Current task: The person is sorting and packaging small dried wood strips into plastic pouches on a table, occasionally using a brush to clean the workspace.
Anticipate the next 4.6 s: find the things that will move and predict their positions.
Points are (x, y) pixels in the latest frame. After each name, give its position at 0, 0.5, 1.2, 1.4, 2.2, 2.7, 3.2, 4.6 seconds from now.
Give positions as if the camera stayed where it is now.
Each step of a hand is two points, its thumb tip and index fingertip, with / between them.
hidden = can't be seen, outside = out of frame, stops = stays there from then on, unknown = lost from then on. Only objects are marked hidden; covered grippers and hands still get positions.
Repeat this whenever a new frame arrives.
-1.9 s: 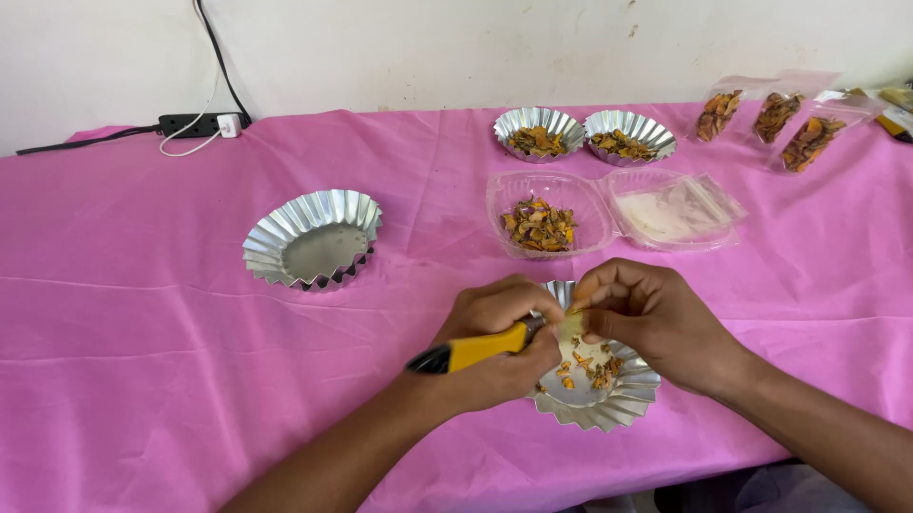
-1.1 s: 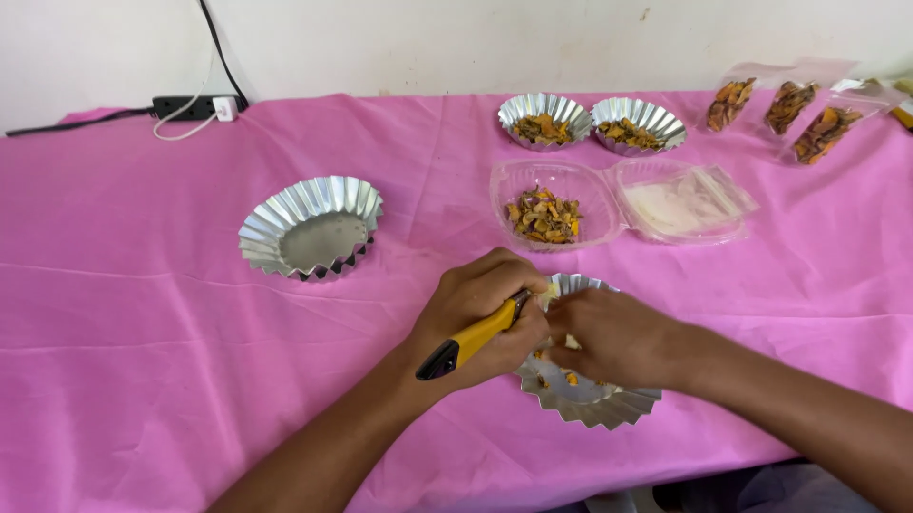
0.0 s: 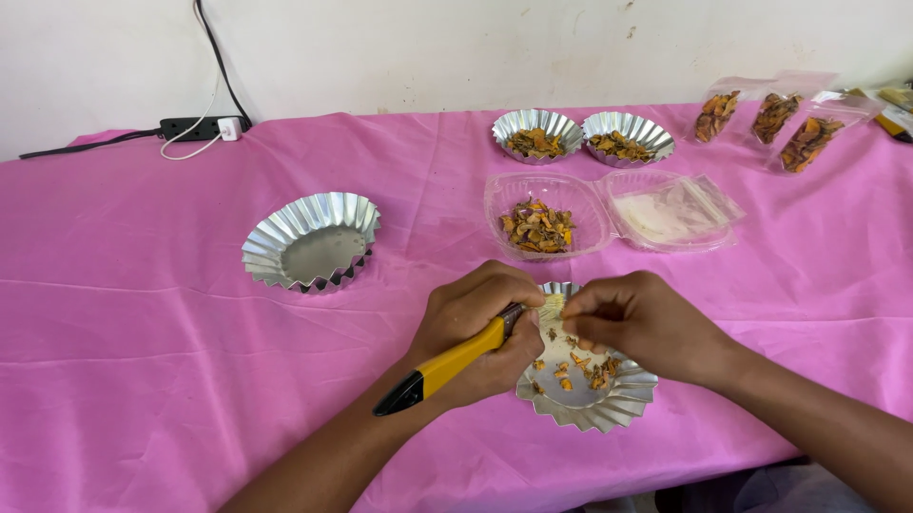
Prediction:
yellow and black paintbrush: (468, 352) (484, 357) (489, 356) (486, 355) (479, 351) (478, 357) (469, 363) (482, 355)
left hand: (526, 308)/(539, 305) (529, 318)/(543, 317) (529, 331)/(541, 320) (532, 320)/(544, 319) (525, 309)/(537, 303) (527, 312)/(535, 315) (531, 319)/(541, 319) (543, 324)/(551, 331)
right hand: (569, 326)/(560, 324) (545, 366)/(570, 376) (569, 320)/(561, 312) (573, 303)/(566, 293) (580, 383)/(583, 380) (568, 364)/(576, 370) (581, 312)/(573, 321) (585, 321)/(580, 316)

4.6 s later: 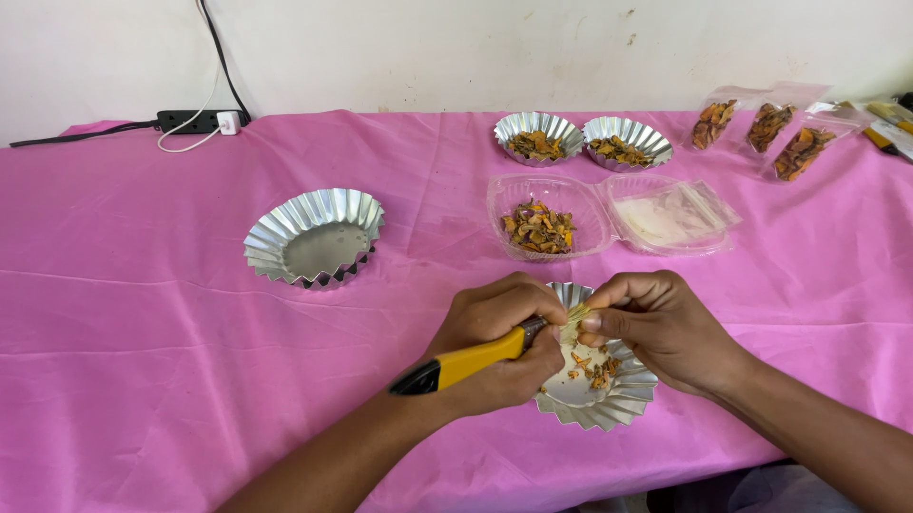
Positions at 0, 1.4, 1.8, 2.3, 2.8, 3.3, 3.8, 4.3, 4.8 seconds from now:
pinch of dried wood strips: hidden hidden hidden (578, 333) (588, 314) (584, 300) (576, 245) hidden hidden
left hand: (550, 323)/(559, 330) (533, 304)/(539, 300) (543, 302)/(539, 302) (539, 310)/(548, 307) (550, 322)/(563, 318) (550, 311)/(557, 308) (537, 308)/(549, 306) (521, 298)/(530, 296) (533, 303)/(544, 299)
right hand: (587, 322)/(582, 316) (593, 378)/(594, 374) (591, 383)/(585, 381) (586, 335)/(583, 350) (583, 319)/(573, 323) (591, 309)/(576, 301) (576, 242)/(573, 246) (595, 356)/(601, 364) (633, 353)/(620, 363)

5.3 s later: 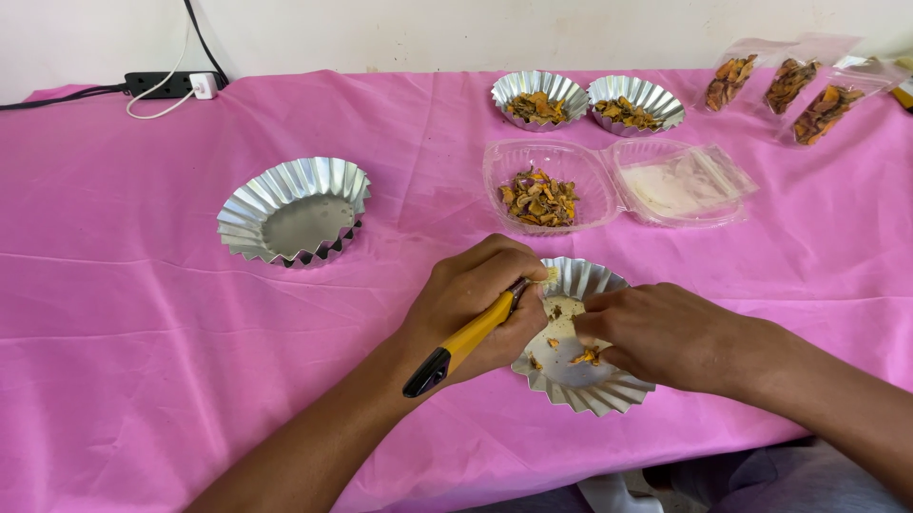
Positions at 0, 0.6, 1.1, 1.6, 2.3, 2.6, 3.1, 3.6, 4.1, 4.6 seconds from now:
yellow and black paintbrush: (479, 329) (481, 331) (475, 335) (469, 333) (478, 334) (471, 329) (483, 322) (451, 312) (486, 323) (491, 324)
pinch of dried wood strips: (588, 356) (582, 356) (588, 325) (596, 285) (598, 272) (592, 274) (591, 245) (574, 191) hidden hidden
left hand: (540, 277)/(542, 277) (546, 281)/(546, 281) (540, 297)/(553, 287) (550, 287)/(558, 288) (560, 287)/(568, 288) (551, 278)/(558, 274) (550, 287)/(563, 273) (525, 271)/(538, 253) (540, 288)/(544, 279) (544, 291)/(548, 290)
right hand: (612, 355)/(600, 351) (597, 362)/(593, 355) (610, 334)/(611, 336) (610, 285)/(588, 284) (611, 275)/(591, 269) (605, 274)/(584, 270) (613, 243)/(591, 241) (583, 197)/(594, 194) (590, 312)/(573, 320) (582, 313)/(576, 323)

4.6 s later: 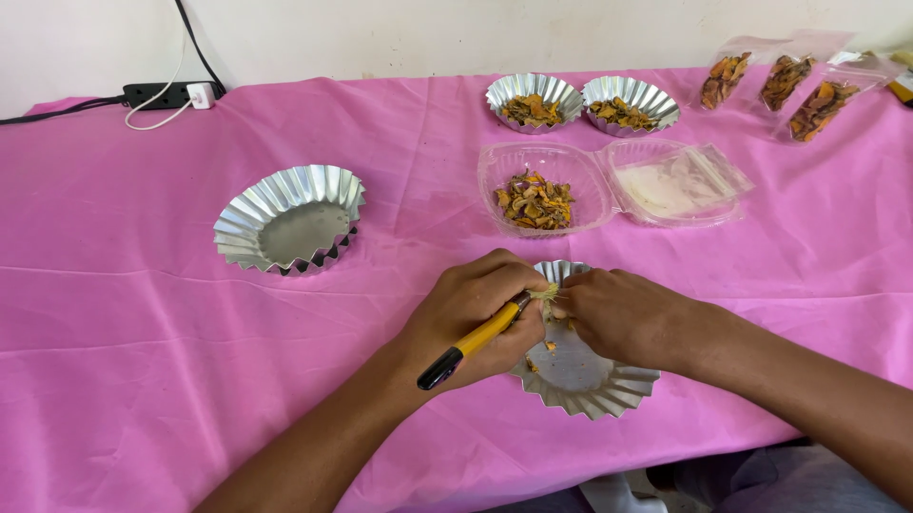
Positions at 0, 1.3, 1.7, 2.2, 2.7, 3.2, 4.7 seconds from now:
yellow and black paintbrush: (486, 331) (486, 334) (488, 333) (464, 342) (479, 343) (473, 337) (477, 346)
pinch of dried wood strips: hidden hidden hidden (573, 296) (588, 287) (578, 229) hidden
right hand: (579, 317)/(574, 327) (573, 347)/(572, 348) (563, 351)/(567, 356) (585, 305)/(574, 306) (587, 291)/(579, 285) (573, 220)/(577, 222) (615, 343)/(612, 330)

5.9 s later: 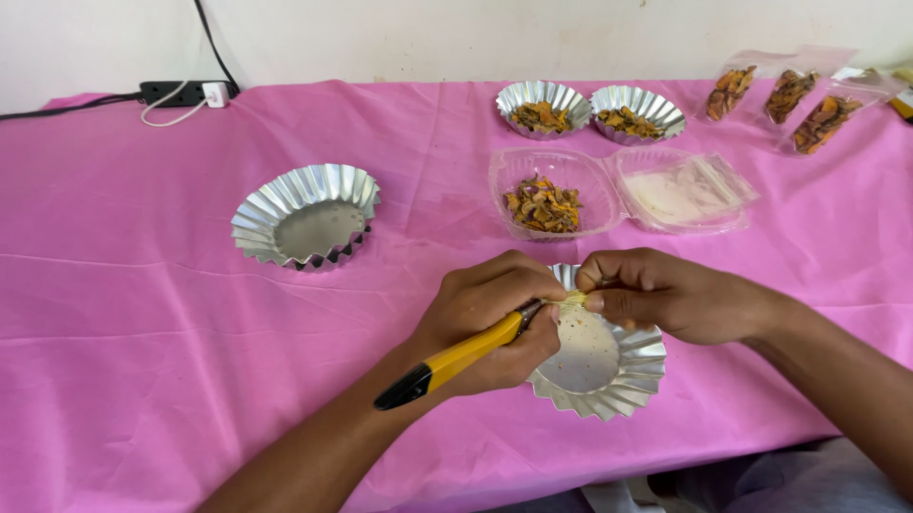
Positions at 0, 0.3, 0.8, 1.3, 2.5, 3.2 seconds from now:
yellow and black paintbrush: (476, 348) (469, 334) (474, 317) (464, 308) (476, 332) (479, 332)
pinch of dried wood strips: (585, 298) (584, 275) (584, 276) (562, 249) hidden hidden
left hand: (546, 305)/(560, 293) (542, 291)/(551, 284) (544, 286)/(557, 281) (531, 276)/(540, 274) (536, 285)/(548, 282) (533, 285)/(547, 283)
right hand: (587, 304)/(588, 313) (592, 282)/(585, 290) (592, 280)/(581, 287) (583, 255)/(569, 265) (566, 317)/(583, 321) (578, 206)/(573, 206)

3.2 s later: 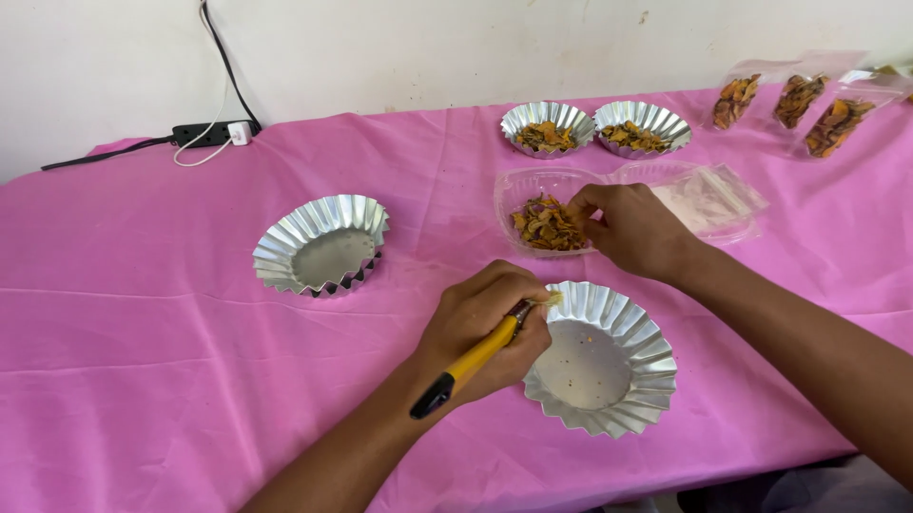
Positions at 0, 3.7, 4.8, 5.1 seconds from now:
yellow and black paintbrush: (484, 351) outside (595, 480) (622, 420)
fluted metal tin: (596, 358) (495, 314) (805, 124) (732, 171)
left hand: (534, 303)/(547, 301) outside (614, 485)/(633, 448) outside/(715, 504)
right hand: (582, 223)/(577, 223) (556, 268)/(583, 296) outside (875, 163)/(860, 201)

